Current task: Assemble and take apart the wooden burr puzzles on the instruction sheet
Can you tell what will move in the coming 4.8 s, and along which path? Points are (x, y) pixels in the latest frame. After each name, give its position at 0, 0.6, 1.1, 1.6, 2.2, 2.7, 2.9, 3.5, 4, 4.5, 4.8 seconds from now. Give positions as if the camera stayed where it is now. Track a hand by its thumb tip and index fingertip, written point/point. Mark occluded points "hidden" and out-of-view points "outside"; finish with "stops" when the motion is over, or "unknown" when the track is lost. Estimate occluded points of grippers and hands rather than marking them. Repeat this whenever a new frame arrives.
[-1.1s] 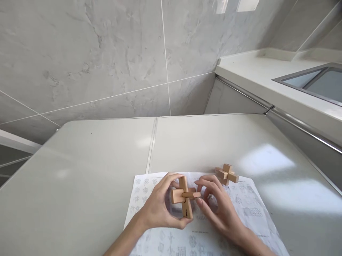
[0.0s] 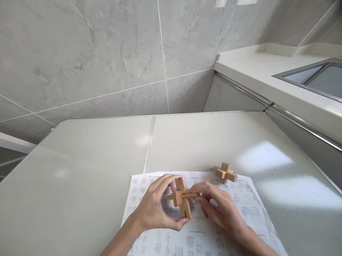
flat notched wooden piece marked 1: (180, 198) (180, 197) (176, 195) (176, 193) (189, 181) (188, 177) (185, 179) (182, 185) (185, 188) stops
flat slotted wooden piece marked 2: (186, 196) (187, 195) (187, 193) (186, 192) (176, 189) (162, 174) (159, 172) (161, 174) (172, 184) (181, 196) (183, 196)
flat notched wooden piece marked 3: (183, 199) (186, 203) (184, 203) (184, 202) (179, 196) (155, 177) (152, 175) (154, 176) (165, 189) (176, 206) (180, 209)
left hand: (181, 218)/(182, 179) (187, 225)/(184, 182) (185, 225)/(182, 182) (184, 226)/(183, 181) (178, 217)/(178, 178) (141, 182)/(170, 172) (137, 177)/(164, 171) (140, 179)/(168, 172) (156, 203)/(180, 178) (179, 246)/(190, 187) (184, 251)/(192, 187)
right hand: (199, 195)/(191, 196) (197, 194)/(191, 194) (193, 199)/(188, 194) (191, 199)/(187, 198) (198, 189)/(196, 182) (196, 186)/(193, 180) (196, 187)/(191, 181) (193, 190)/(186, 183) (192, 190)/(187, 185) (196, 208)/(190, 194) (190, 208)/(182, 198)

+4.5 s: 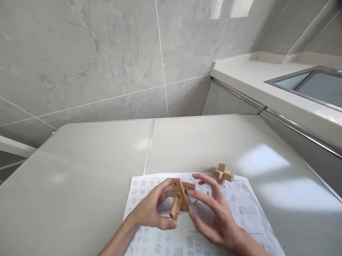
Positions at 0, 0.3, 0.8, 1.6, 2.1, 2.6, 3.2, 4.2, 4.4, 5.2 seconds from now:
flat slotted wooden piece marked 2: (180, 195) (182, 196) (183, 194) (184, 192) (189, 193) (187, 191) (187, 197) (174, 188) (177, 192) (180, 203)
flat notched wooden piece marked 3: (176, 204) (179, 208) (180, 210) (183, 213) (193, 218) (201, 201) (200, 207) (212, 188) (201, 182) (193, 175)
left hand: (179, 241)/(188, 186) (184, 247)/(191, 187) (183, 248)/(188, 191) (189, 252)/(188, 193) (195, 243)/(191, 192) (192, 210)/(193, 199) (188, 216)/(190, 204) (176, 189)/(182, 187) (177, 193)/(181, 192) (185, 201)/(176, 200)
right hand: (195, 208)/(188, 193) (189, 208)/(181, 197) (188, 204)/(181, 194) (190, 197)/(184, 192) (192, 199)/(186, 197) (191, 199)/(189, 195) (189, 204)/(187, 198) (205, 194)/(205, 201) (198, 186)/(200, 189) (202, 182)/(195, 174)

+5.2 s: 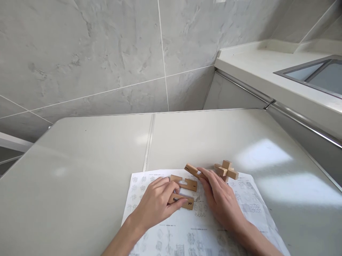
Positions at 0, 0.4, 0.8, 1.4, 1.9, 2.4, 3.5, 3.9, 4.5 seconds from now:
flat notched wooden piece marked 1: (184, 182) (184, 182) (183, 184) (185, 194) (178, 188) (159, 173) (154, 177) stops
flat slotted wooden piece marked 2: (181, 201) (181, 199) (181, 199) (182, 204) (178, 198) (163, 179) (163, 180) (157, 186) (157, 186)
flat notched wooden piece marked 3: (196, 173) (193, 176) (192, 178) (189, 184) (177, 179) (156, 166) (148, 171) (145, 173) (145, 173)
left hand: (186, 199)/(176, 197) (187, 197)/(177, 193) (187, 197)/(178, 188) (194, 216)/(190, 182) (188, 201)/(183, 174) (170, 177)/(160, 162) (167, 177)/(170, 172) (185, 206)/(188, 215) (186, 205)/(189, 210)
right hand: (204, 180)/(197, 171) (203, 181)/(195, 172) (202, 181)/(194, 174) (198, 187)/(186, 179) (198, 189)/(188, 178) (198, 189)/(189, 180) (197, 189)/(188, 187) (199, 186)/(195, 191) (224, 166)/(210, 172)

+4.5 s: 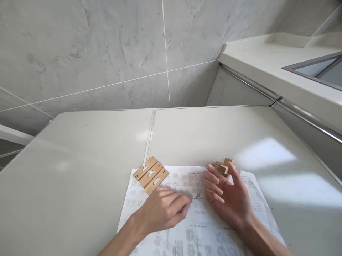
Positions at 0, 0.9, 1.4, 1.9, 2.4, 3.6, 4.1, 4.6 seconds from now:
burr puzzle of square wooden bars: (227, 168) (219, 172) (202, 204) (188, 203) (186, 201) (182, 194) (183, 197) (184, 201)
left hand: (185, 201)/(189, 206) (185, 201)/(188, 206) (192, 219)/(186, 183) (202, 240)/(196, 190) (200, 227)/(190, 185) (200, 218)/(185, 188) (201, 219)/(187, 188) (203, 223)/(189, 191)
right hand: (226, 163)/(211, 169) (208, 176)/(200, 189) (189, 214)/(198, 226) unknown

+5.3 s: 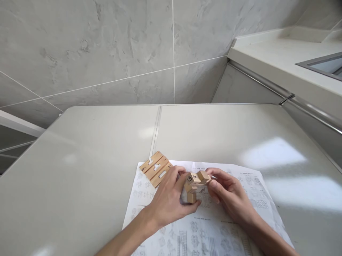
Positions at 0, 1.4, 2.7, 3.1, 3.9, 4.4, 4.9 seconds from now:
left hand: (198, 203)/(197, 181) (191, 188)/(195, 185) (192, 186)/(195, 186) (191, 186)/(195, 188) (191, 186)/(193, 189) (195, 190)/(192, 192) (197, 196)/(188, 204)
right hand: (207, 179)/(202, 178) (206, 180)/(202, 179) (207, 183)/(207, 193) (205, 187)/(208, 194) (203, 189)/(204, 192) (210, 181)/(204, 185) (212, 176)/(209, 185)

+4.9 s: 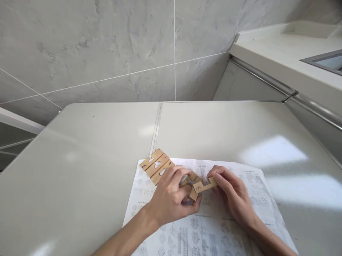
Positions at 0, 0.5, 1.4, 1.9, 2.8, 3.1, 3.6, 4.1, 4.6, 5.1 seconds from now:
burr puzzle of square wooden bars: (198, 184) (194, 181) (195, 183) (193, 185) hidden hidden (177, 177) stops
left hand: (197, 193)/(188, 201) (187, 182)/(179, 195) (191, 195)/(189, 188) (199, 197)/(199, 179) (183, 186)/(197, 175) (185, 185)/(198, 176) (188, 202)/(190, 219) (185, 207)/(185, 222) (185, 207)/(184, 223) (185, 203)/(183, 221)
right hand: (213, 174)/(209, 182) (212, 172)/(211, 186) (206, 174)/(201, 176) (201, 178)/(194, 173) (203, 180)/(196, 175) (203, 179)/(196, 176) (203, 180)/(198, 182) (206, 184)/(205, 192) (209, 186)/(213, 199) (209, 190)/(213, 203)

